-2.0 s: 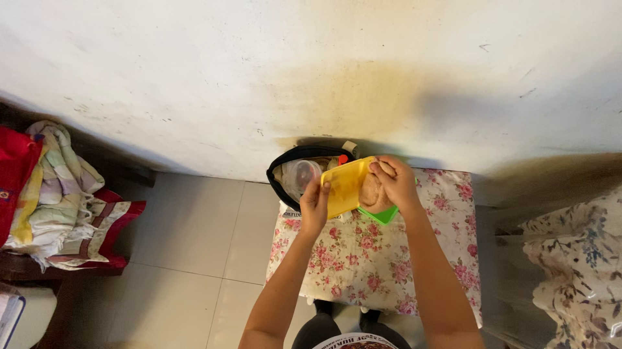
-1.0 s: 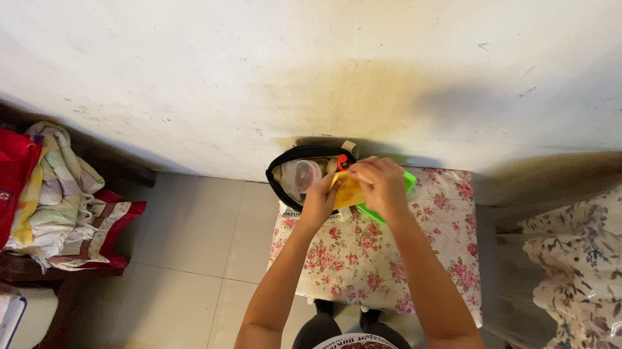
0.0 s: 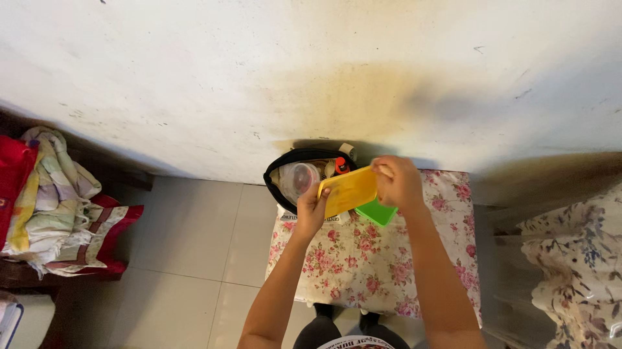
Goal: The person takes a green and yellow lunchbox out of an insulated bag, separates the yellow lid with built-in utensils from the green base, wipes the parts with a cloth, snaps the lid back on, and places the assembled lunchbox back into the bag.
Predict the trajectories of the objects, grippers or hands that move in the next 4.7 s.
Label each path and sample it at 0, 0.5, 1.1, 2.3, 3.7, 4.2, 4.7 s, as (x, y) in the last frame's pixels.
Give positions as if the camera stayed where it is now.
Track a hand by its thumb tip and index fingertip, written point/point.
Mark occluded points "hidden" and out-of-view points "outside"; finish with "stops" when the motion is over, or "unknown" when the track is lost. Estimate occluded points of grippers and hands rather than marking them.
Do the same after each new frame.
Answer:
yellow lunchbox lid: (348, 190) (349, 200) (342, 195) (339, 208) (344, 196) (340, 202) (339, 202)
beige wiping cloth: (384, 181) (390, 186) (369, 183) (360, 175) (387, 185) (358, 160) (372, 169)
left hand: (327, 189)/(330, 185) (322, 203)/(328, 191) (339, 186)/(342, 179) (340, 196)/(342, 190) (325, 199)/(330, 184) (337, 185)/(341, 173) (335, 187)/(339, 171)
right hand: (380, 170)/(378, 164) (384, 166)/(387, 160) (360, 172)/(357, 167) (339, 196)/(331, 186) (379, 164)/(382, 159) (337, 185)/(332, 179) (338, 185)/(336, 177)

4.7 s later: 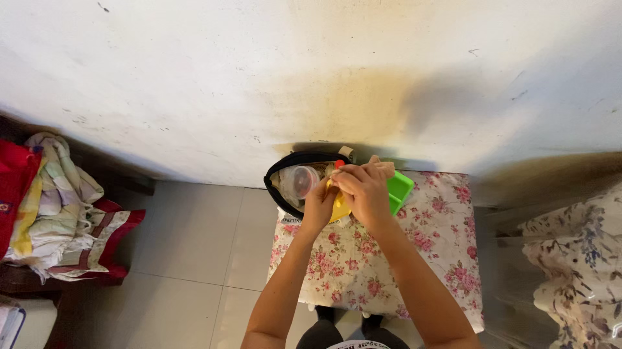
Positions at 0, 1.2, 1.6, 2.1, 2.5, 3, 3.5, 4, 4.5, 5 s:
yellow lunchbox lid: (340, 202) (346, 191) (348, 183) (346, 183) (338, 179) (330, 168) (334, 172) (338, 181) stops
beige wiping cloth: (372, 169) (377, 176) (375, 178) (374, 170) (373, 179) (334, 230) (347, 217) (362, 182) (350, 203) (361, 209)
left hand: (336, 188)/(340, 172) (328, 193)/(330, 178) (322, 183)/(333, 179) (315, 183)/(324, 175) (303, 182)/(314, 176) (289, 182)/(302, 172) (293, 183)/(308, 174) (301, 185)/(315, 177) (310, 184)/(321, 176) (315, 186)/(324, 178)
right hand: (339, 185)/(337, 177) (377, 173)/(374, 162) (344, 192)/(340, 176) (354, 175)/(349, 164) (372, 173)/(374, 164) (334, 202)/(335, 191) (346, 192)/(345, 179) (360, 176)/(356, 166) (346, 192)/(336, 185) (357, 187)/(347, 178)

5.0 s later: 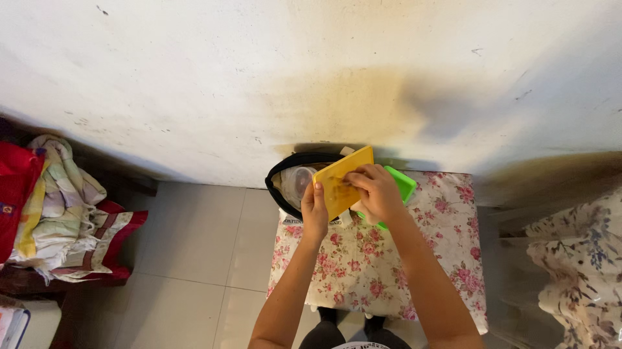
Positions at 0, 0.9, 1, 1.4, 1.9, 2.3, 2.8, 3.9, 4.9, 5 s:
beige wiping cloth: (363, 207) (374, 221) (376, 222) (373, 226) (374, 223) (371, 220) (367, 211) (366, 227) (386, 205) (363, 227)
left hand: (318, 184)/(326, 176) (336, 187)/(336, 176) (336, 187)/(336, 175) (341, 190)/(339, 175) (336, 190)/(337, 178) (343, 189)/(342, 178) (338, 188)/(338, 176) (327, 185)/(329, 175) stops
right hand: (359, 186)/(349, 176) (359, 185)/(361, 174) (357, 186)/(362, 175) (353, 186)/(357, 176) (361, 179)/(366, 169) (355, 190)/(353, 178) (356, 185)/(360, 176) (352, 192)/(354, 182) (343, 205)/(346, 196) (342, 204)/(345, 196)

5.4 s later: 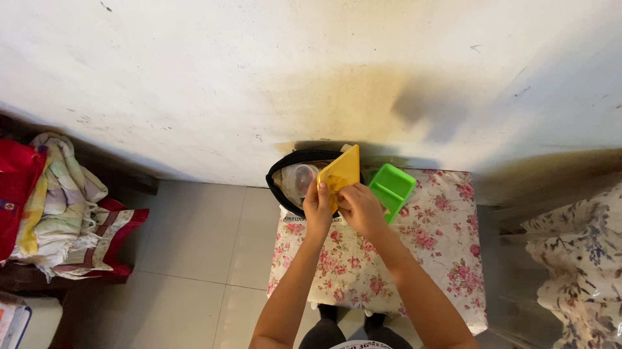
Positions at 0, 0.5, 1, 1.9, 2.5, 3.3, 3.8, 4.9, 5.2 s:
yellow lunchbox lid: (339, 175) (338, 178) (352, 179) (342, 179) (346, 187) (343, 189) (343, 184) (349, 187) (349, 188)
beige wiping cloth: (377, 210) (375, 214) (343, 227) (341, 239) (349, 223) (399, 161) (367, 176) (348, 188) (376, 177)
left hand: (322, 184)/(325, 173) (311, 182)/(318, 173) (316, 184)/(333, 176) (306, 182)/(323, 177) (315, 181)/(331, 178) (305, 185)/(320, 177) (308, 187)/(324, 180) (316, 186)/(332, 180) (315, 188)/(332, 182)
right hand: (338, 206)/(342, 197) (339, 207)/(345, 195) (333, 190)/(336, 182) (324, 217)/(325, 207) (336, 197)/(337, 186) (425, 145)/(434, 138) (354, 184)/(381, 160) (345, 188)/(343, 180) (373, 164)/(377, 159)

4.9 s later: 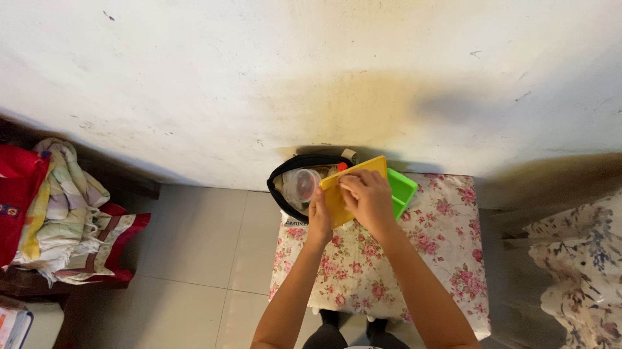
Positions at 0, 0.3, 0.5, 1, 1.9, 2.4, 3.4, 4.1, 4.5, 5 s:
yellow lunchbox lid: (351, 190) (351, 192) (354, 192) (367, 212) (359, 216) (358, 218) (352, 206) (357, 204) (348, 198) (356, 194)
beige wiping cloth: (350, 192) (378, 180) (389, 188) (379, 180) (366, 177) (367, 180) (374, 187) (373, 188) (358, 188) (389, 192)
left hand: (318, 189)/(333, 183) (317, 191)/(333, 186) (316, 191)/(333, 185) (354, 200)/(358, 182) (349, 197)/(347, 180) (349, 197)/(347, 181) (341, 196)/(337, 180) (336, 194)/(344, 180) (328, 189)/(336, 182) (314, 191)/(331, 189)
right hand: (346, 191)/(345, 184) (375, 167)/(378, 162) (381, 165)/(389, 160) (368, 175)/(372, 165) (362, 180)/(362, 173) (360, 175)/(364, 171) (370, 168)/(377, 166) (364, 169)/(368, 164) (350, 182)/(354, 173) (391, 170)/(393, 168)

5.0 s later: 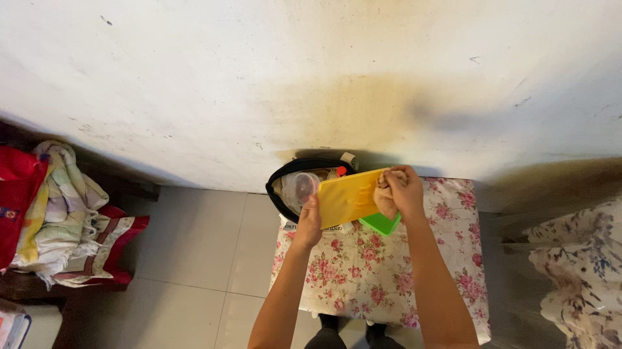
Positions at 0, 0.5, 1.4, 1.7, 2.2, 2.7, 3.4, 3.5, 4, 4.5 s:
yellow lunchbox lid: (354, 197) (355, 193) (352, 194) (355, 195) (357, 185) (386, 190) (418, 202) (417, 203) (445, 195) (425, 186)
beige wiping cloth: (387, 195) (408, 198) (352, 171) (375, 173) (370, 196) (408, 226) (426, 238) (426, 239) (437, 236) (419, 225)
green divided lunchbox base: (386, 207) (386, 207) (386, 207) (386, 207) (386, 207) (386, 207) (386, 207) (388, 193) (407, 184) (351, 170)
left hand: (312, 194)/(329, 192) (314, 196)/(327, 195) (320, 201)/(327, 191) (323, 202)/(331, 191) (326, 198)/(332, 189) (376, 222)/(394, 209) (372, 235)/(365, 224) (372, 228)/(365, 222) (371, 209)/(354, 190) (315, 200)/(304, 190)
right hand: (388, 173)/(390, 171) (413, 181)/(410, 178) (346, 183)/(341, 174) (362, 175)/(364, 161) (366, 189)/(367, 179) (404, 194)/(402, 195) (433, 210)/(430, 210) (432, 211)/(430, 212) (456, 211)/(449, 208) (436, 201)/(431, 199)

